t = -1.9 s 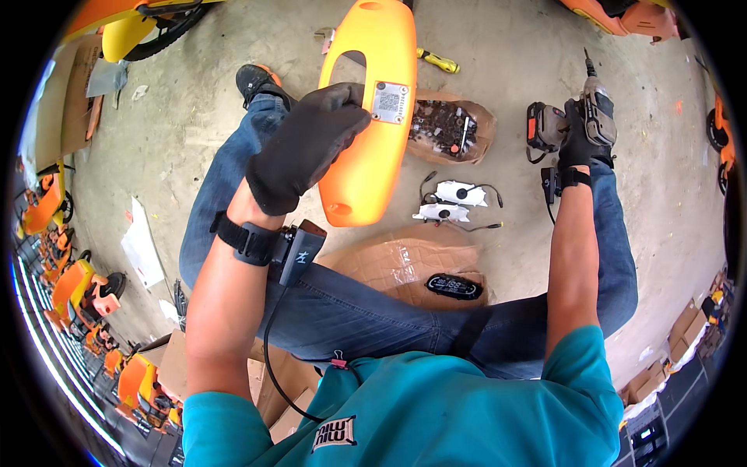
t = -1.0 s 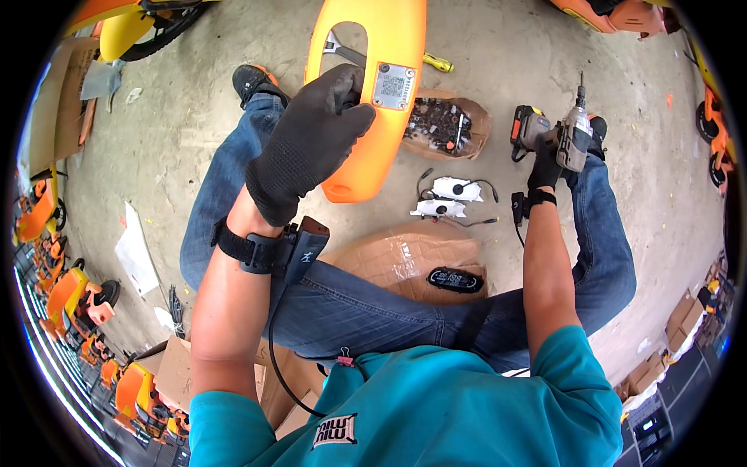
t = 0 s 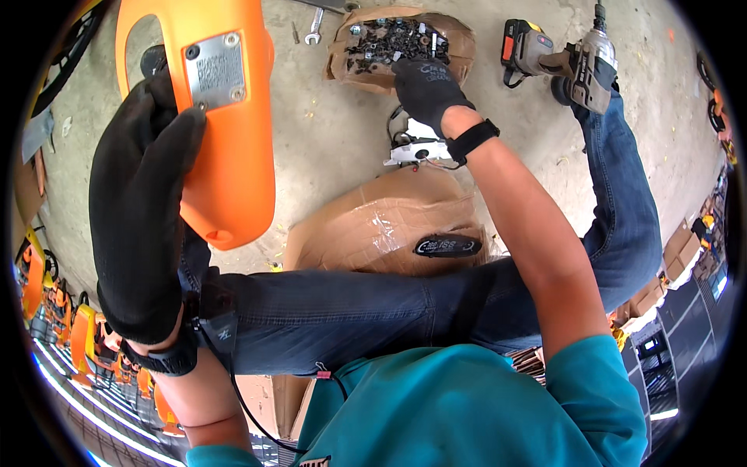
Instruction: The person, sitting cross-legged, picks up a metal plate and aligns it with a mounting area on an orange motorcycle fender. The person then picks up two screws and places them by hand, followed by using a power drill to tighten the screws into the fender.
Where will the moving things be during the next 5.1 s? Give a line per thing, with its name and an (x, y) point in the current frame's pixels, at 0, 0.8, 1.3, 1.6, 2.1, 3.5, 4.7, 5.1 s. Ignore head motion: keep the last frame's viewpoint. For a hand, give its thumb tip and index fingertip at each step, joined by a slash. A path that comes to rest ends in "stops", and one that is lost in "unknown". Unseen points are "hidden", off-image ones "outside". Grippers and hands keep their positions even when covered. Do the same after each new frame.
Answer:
orange fender with metal plate: (210, 99) (212, 103) (216, 103) (218, 106) (216, 106) (271, 48) (304, 58) (297, 59)
small black screw: hidden hidden hidden hidden hidden (343, 89) (373, 63) (355, 102)
left hand: (180, 130)/(189, 98) (187, 175)/(200, 131) (189, 174)/(203, 133) (191, 163)/(196, 118) (197, 144)/(201, 105) (327, 125)/(332, 94) (302, 117)/(276, 20) (301, 125)/(298, 48)
right hand: (401, 76)/(400, 75) (403, 94)/(405, 94) (401, 38)/(402, 38) (401, 57)/(404, 60) (389, 45)/(388, 35) (373, 120)/(377, 79) (390, 100)/(405, 66) (378, 125)/(387, 99)

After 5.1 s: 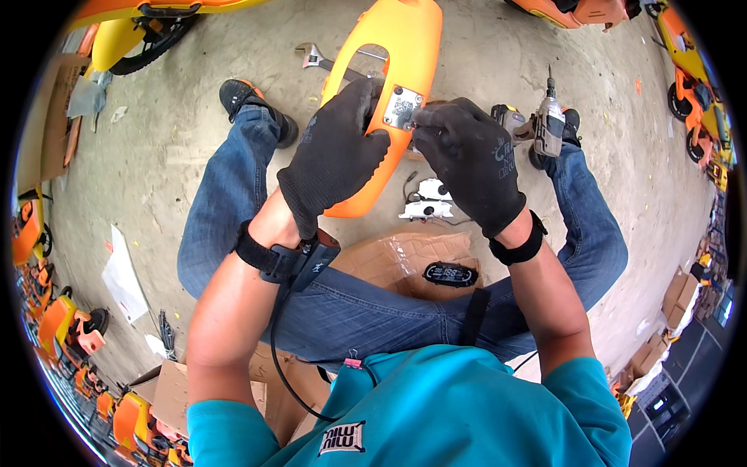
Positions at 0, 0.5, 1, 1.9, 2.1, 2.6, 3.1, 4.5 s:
orange fender with metal plate: (385, 103) (390, 101) (391, 89) (373, 103) (375, 103) (375, 102) (365, 97) (354, 86)
cordless power drill: (540, 127) (540, 127) (540, 127) (540, 127) (540, 127) (540, 127) (540, 127) (559, 107)
screwdriver bit: (550, 70) (550, 70) (550, 70) (550, 70) (550, 70) (550, 70) (550, 70) (543, 34)
small black screw: (412, 124) (408, 127) (404, 126) (398, 126) (395, 125) hidden hidden (383, 94)
left hand: (381, 135)/(385, 99) (381, 133)/(382, 98) (387, 129)/(382, 100) (375, 119)/(368, 103) (380, 121)/(371, 106) (380, 121)/(371, 105) (374, 122)/(367, 106) (362, 97)/(356, 93)
right hand: (421, 135)/(426, 124) (421, 136)/(427, 131) (416, 135)/(425, 135) (412, 138)/(417, 131) (409, 139)/(406, 125) (405, 135)/(407, 129) (388, 133)/(402, 126) (544, 108)/(545, 93)

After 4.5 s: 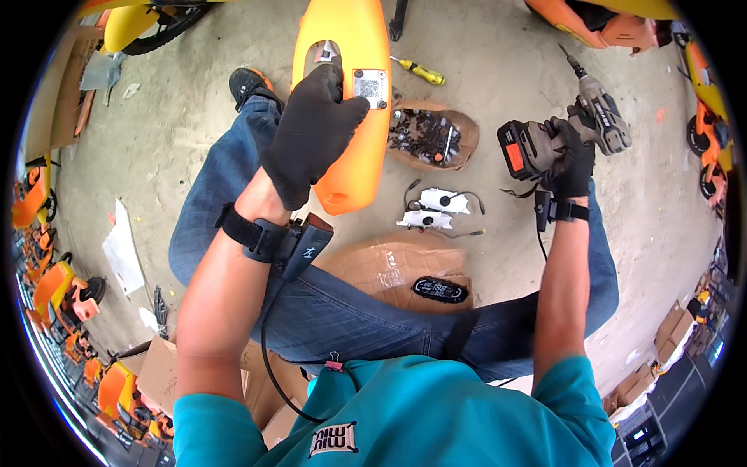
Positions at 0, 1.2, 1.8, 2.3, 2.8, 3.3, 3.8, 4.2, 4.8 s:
orange fender with metal plate: (353, 93) (349, 89) (351, 90) (360, 84) (364, 88) (368, 99) (376, 106) (381, 131) (383, 124)
cordless power drill: (572, 131) (502, 223) (495, 223) (467, 242) (476, 241) (468, 252) (471, 255) (467, 265) (476, 260)
screwdriver bit: (564, 50) (389, 124) (387, 126) (378, 138) (381, 142) (384, 159) (394, 164) (388, 189) (396, 183)
small black screw: (382, 104) (377, 107) (377, 109) (375, 120) (377, 127) hidden hidden hidden hidden
left hand: (359, 106)/(355, 100) (356, 103)/(346, 88) (359, 105)/(347, 88) (361, 115)/(353, 96) (363, 118)/(357, 102) (362, 129)/(363, 104) (365, 136)/(369, 110) (361, 154)/(373, 131) (363, 150)/(375, 128)
right hand: (556, 129)/(559, 114) (475, 241)/(465, 212) (469, 232)/(459, 202) (473, 241)/(471, 196) (466, 251)/(468, 199) (467, 240)/(467, 207) (464, 243)/(464, 207) (463, 240)/(456, 219) (463, 243)/(456, 214)

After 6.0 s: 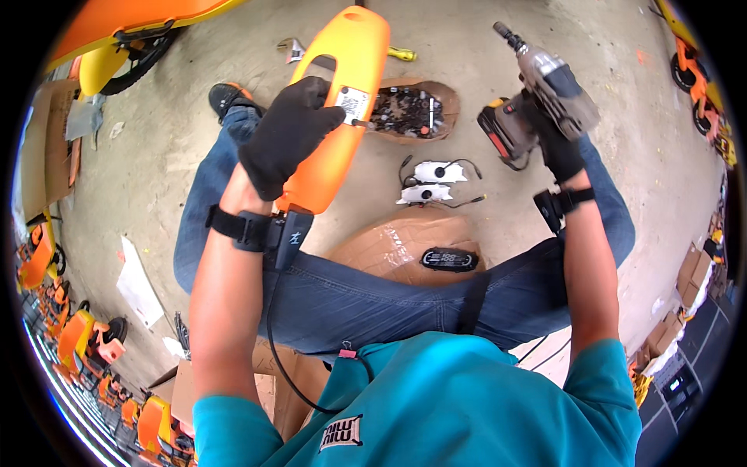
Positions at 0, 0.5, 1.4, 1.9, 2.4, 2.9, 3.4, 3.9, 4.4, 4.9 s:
orange fender with metal plate: (338, 107) (339, 104) (336, 92) (339, 89) (360, 70) (363, 72) (346, 86) (338, 85) (333, 96) (328, 115)
cordless power drill: (544, 103) (532, 100) (524, 121) stops
screwdriver bit: (365, 124) (374, 87) (355, 114) (354, 117) (340, 130) (508, 73) (544, 67) (543, 68) (546, 68) hidden
small black screw: (355, 121) (358, 117) (359, 107) (360, 105) (358, 110) (356, 114) (355, 119) (350, 114) (348, 109) (345, 104)
left hand: (342, 115)/(342, 101) (351, 118)/(346, 100) (340, 98)/(339, 87) (335, 98)/(333, 86) (354, 109)/(352, 87) (346, 109)/(342, 86) (342, 109)/(334, 92) (336, 104)/(329, 88) (335, 94)/(329, 78) (333, 90)/(329, 78)
right hand: (525, 111)/(526, 95) (518, 87)/(520, 87) (506, 125)/(522, 119) (486, 136)/(481, 142) (371, 132)/(376, 144) (562, 49)/(556, 46) (545, 57)/(543, 60) (545, 61)/(540, 60) (550, 60)/(543, 61) (548, 80)/(548, 71)

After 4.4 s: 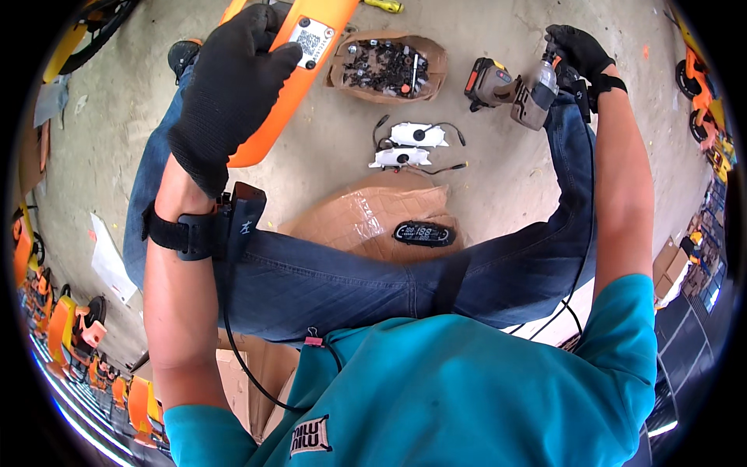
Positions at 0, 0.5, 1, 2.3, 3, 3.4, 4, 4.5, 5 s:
orange fender with metal plate: (292, 49) (284, 72) (289, 72) (269, 76) (266, 80) (267, 81) (275, 74) stops
small black screw: (310, 64) (306, 58) (307, 60) (282, 89) (281, 88) (282, 90) (289, 87) stops
left hand: (294, 47)/(289, 28) (292, 43)/(288, 28) (296, 46)/(290, 26) (255, 78)/(250, 60) (249, 81)/(242, 63) (247, 83)/(242, 66) (261, 74)/(253, 54) (263, 75)/(252, 60) (260, 78)/(249, 60)
right hand: (554, 31)/(546, 29) (551, 50)/(552, 41) (564, 36)/(551, 31) (395, 97)/(398, 101) (398, 76)/(396, 73) (400, 84)/(401, 86) (394, 113)/(391, 113) (390, 92)/(388, 91) (387, 95)/(386, 92)

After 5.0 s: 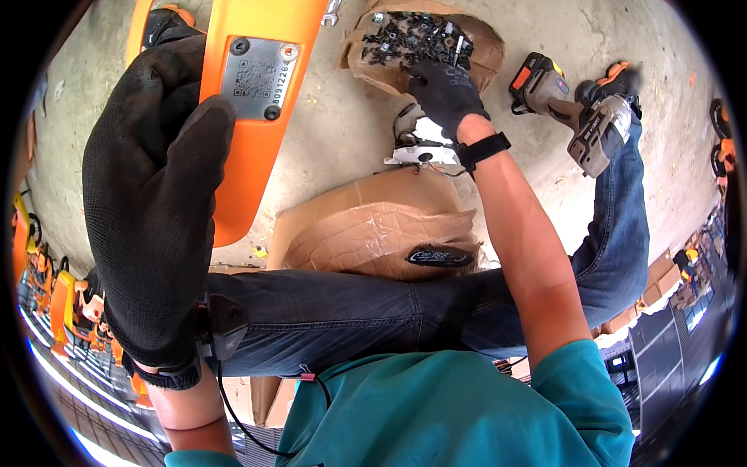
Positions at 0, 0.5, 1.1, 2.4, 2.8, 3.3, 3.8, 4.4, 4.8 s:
orange fender with metal plate: (245, 93) (247, 92) (248, 91) (243, 95) (242, 80) (290, 15) (302, 16) (314, 25) (308, 67)
small black screw: (272, 112) (273, 111) (273, 110) (268, 117) (281, 109) hidden hidden hidden (361, 101)
small black screw: hidden hidden hidden hidden hidden (376, 119) (363, 124) (350, 135) (420, 106)
left hand: (218, 111)/(206, 64) (224, 108)/(205, 64) (222, 109)/(208, 62) (212, 117)/(208, 68) (244, 121)/(235, 32) (355, 143)/(356, 97) (340, 136)/(339, 103) (345, 148)/(344, 117) (294, 125)/(315, 19)
right hand: (416, 79)/(415, 73) (394, 77)/(393, 72) (373, 60)/(375, 55) (392, 57)/(392, 55) (436, 59)/(419, 39) (424, 126)/(379, 119) (420, 140)/(378, 125) (369, 163)/(381, 147) (431, 141)/(443, 112)

